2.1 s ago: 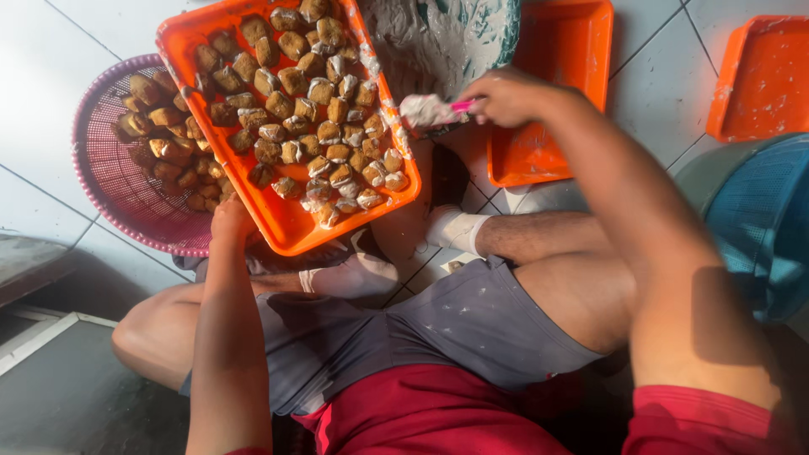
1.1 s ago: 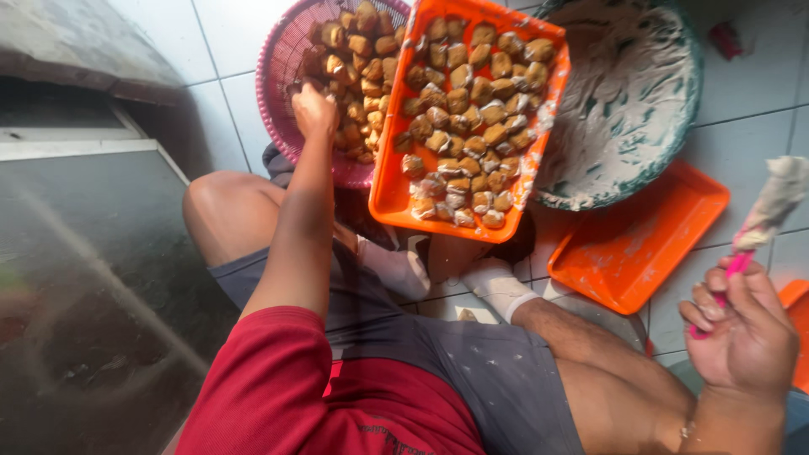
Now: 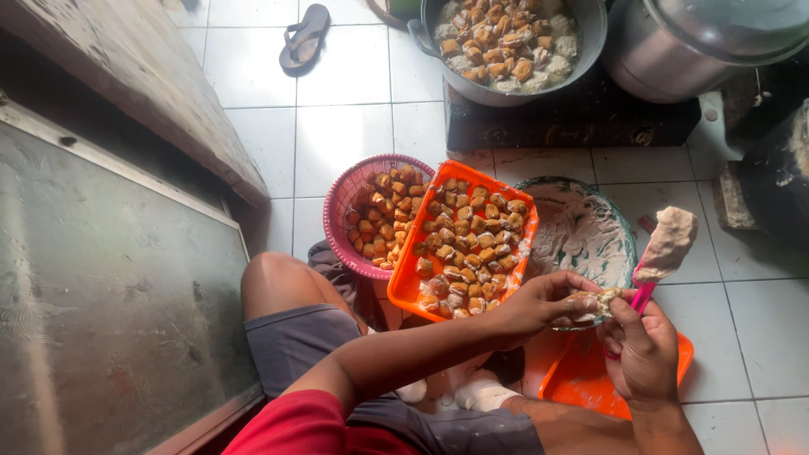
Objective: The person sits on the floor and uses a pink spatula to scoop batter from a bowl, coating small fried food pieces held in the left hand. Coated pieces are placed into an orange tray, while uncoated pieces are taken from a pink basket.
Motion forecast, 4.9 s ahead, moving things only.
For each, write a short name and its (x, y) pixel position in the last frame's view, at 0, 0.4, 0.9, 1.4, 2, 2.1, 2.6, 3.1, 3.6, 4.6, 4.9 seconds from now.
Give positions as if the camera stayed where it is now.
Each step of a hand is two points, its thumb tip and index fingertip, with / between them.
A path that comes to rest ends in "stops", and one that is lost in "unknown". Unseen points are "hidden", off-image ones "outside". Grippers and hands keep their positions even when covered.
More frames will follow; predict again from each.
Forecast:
pink spatula: (654, 272) (659, 283) (686, 284) (608, 274) (631, 271) (629, 276) (598, 280) (606, 287) (644, 292) (540, 316) (524, 321)
fried tofu piece: (599, 302) (598, 270) (616, 297) (581, 240) (576, 237) (570, 233) (546, 244) (533, 210) (506, 279) hidden hidden
left hand: (585, 300)/(596, 294) (587, 266)/(590, 275) (617, 302)/(614, 295) (577, 252)/(579, 233) (582, 260)/(585, 226) (576, 246)/(581, 223) (570, 251)/(579, 229) (534, 228)/(530, 211) (510, 286)/(502, 276) (386, 301)/(373, 289) (385, 294)/(379, 283)
right hand: (622, 302)/(618, 297) (640, 304)/(619, 301) (636, 306)/(638, 303) (618, 301)/(588, 294) (639, 295)/(651, 288) (637, 297)/(650, 289) (615, 306)/(620, 301) (625, 314)/(589, 324) (658, 311)/(614, 316) (553, 323)/(551, 328) (547, 335)/(534, 328)

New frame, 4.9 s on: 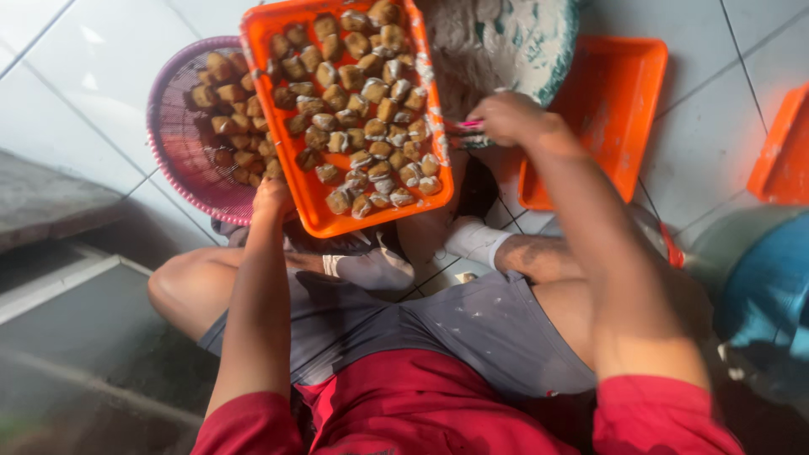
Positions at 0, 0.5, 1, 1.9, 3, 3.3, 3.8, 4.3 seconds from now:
pink spatula: (465, 125) (597, 117) (608, 113) hidden (598, 136) (606, 133) (576, 174) (599, 172)
fried tofu piece: hidden hidden hidden hidden (512, 227) (506, 212) (516, 169) (526, 193)
left hand: (303, 186)/(289, 175) (248, 158)/(232, 149) (244, 151)/(229, 136) (544, 298)/(564, 280) (504, 235)/(492, 208) (495, 215)/(505, 199) (512, 208)/(502, 172) (516, 250)/(504, 171)
right hand: (496, 128)/(479, 125) (614, 155)/(605, 144) (618, 161)/(610, 142) unknown

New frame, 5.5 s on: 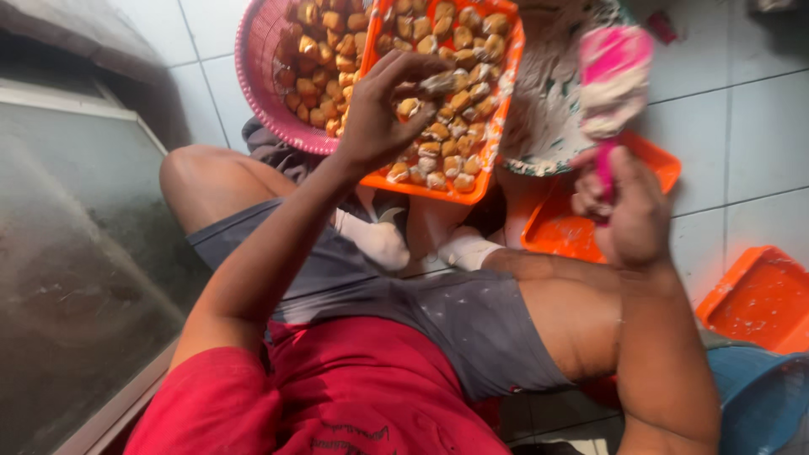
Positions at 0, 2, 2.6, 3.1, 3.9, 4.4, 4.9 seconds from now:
pink spatula: (609, 120) hidden (595, 147) (634, 141) (617, 115) (624, 111) (524, 118)
fried tofu piece: hidden hidden hidden hidden (543, 163) (554, 159) (360, 119)
left hand: (436, 109)/(442, 74) (334, 114)/(330, 98) (329, 98)/(320, 100) (345, 98)/(335, 86) (557, 161)/(547, 169) (542, 156)/(540, 157) (359, 110)/(359, 112)

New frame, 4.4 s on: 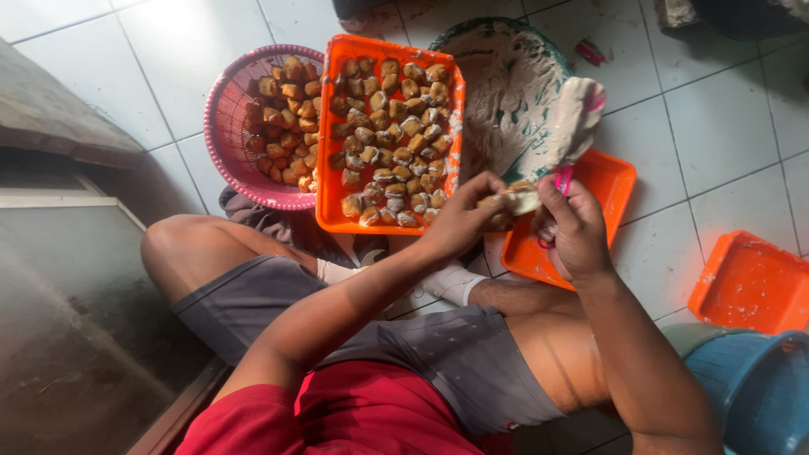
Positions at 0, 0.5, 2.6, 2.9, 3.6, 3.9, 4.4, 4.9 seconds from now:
pink spatula: (569, 152) (485, 154) (510, 191) stops
fried tofu piece: (516, 198) (326, 185) hidden hidden (269, 145) (263, 144) (273, 142) (267, 137)
left hand: (504, 196)/(503, 197) (323, 177)/(324, 178) unknown
right hand: (551, 184)/(543, 188) (499, 175)/(490, 169) outside outside (417, 5)/outside outside outside outside

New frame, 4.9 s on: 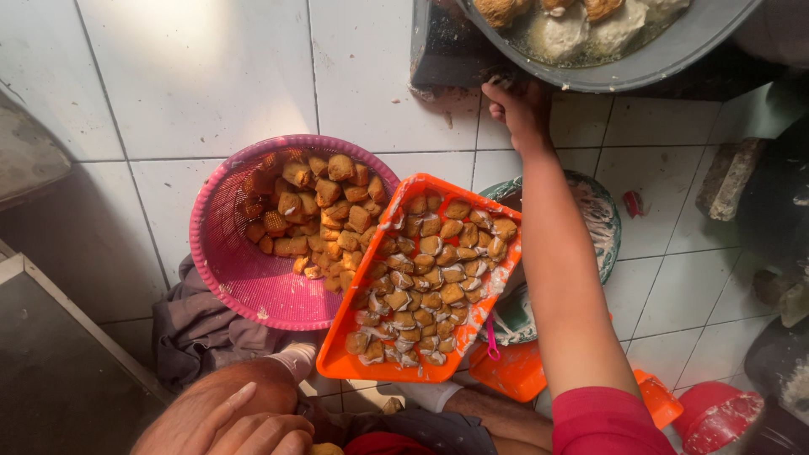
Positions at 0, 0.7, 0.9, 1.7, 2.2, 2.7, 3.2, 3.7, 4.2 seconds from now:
fried tofu piece: (325, 450) hidden hidden outside outside outside outside stops
black stove knob: (502, 82) (496, 91) (500, 89) (500, 78) (492, 80) (504, 109) (501, 111) (488, 112) (486, 111)
left hand: (278, 440)/(274, 431) (285, 450)/(282, 439) (283, 451)/(280, 439) (282, 453)/(281, 440) (283, 450)/(281, 438) (284, 453)/(284, 441) outside/(283, 443) outside/(283, 445) (272, 448)/(269, 431)
right hand: (488, 90)/(505, 88) (486, 94)/(496, 101) (492, 92)/(499, 97) (496, 82)/(506, 93) (488, 80)/(493, 94) (511, 76)/(494, 73) (512, 75)/(499, 66) (502, 96)/(492, 107) (477, 120)/(491, 108)

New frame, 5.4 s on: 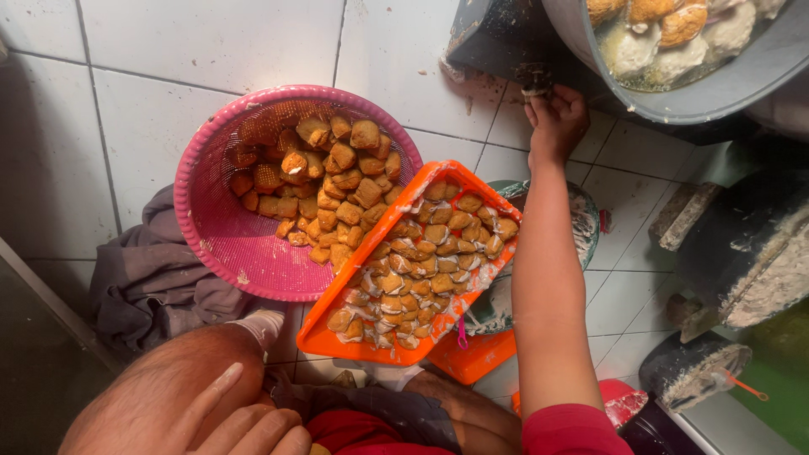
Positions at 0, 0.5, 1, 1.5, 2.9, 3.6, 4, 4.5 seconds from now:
pink spatula: (461, 330) (461, 330) (461, 330) (461, 330) (461, 330) (461, 330) (480, 326) (480, 306)
fried tofu piece: (317, 450) hidden hidden hidden hidden outside outside outside
black stove knob: (536, 86) (533, 90) (533, 88) (532, 78) (557, 62) stops
left hand: (289, 433)/(285, 411) (288, 437)/(284, 411) (287, 440)/(282, 413) (286, 440)/(280, 411) outside outside outside outside
right hand: (534, 95)/(552, 87) (531, 96)/(547, 94) (535, 93)/(547, 92) (543, 87)/(528, 83) (592, 296)/(599, 277) (482, 321)/(502, 306) (474, 297)/(479, 292) (478, 293)/(478, 290)

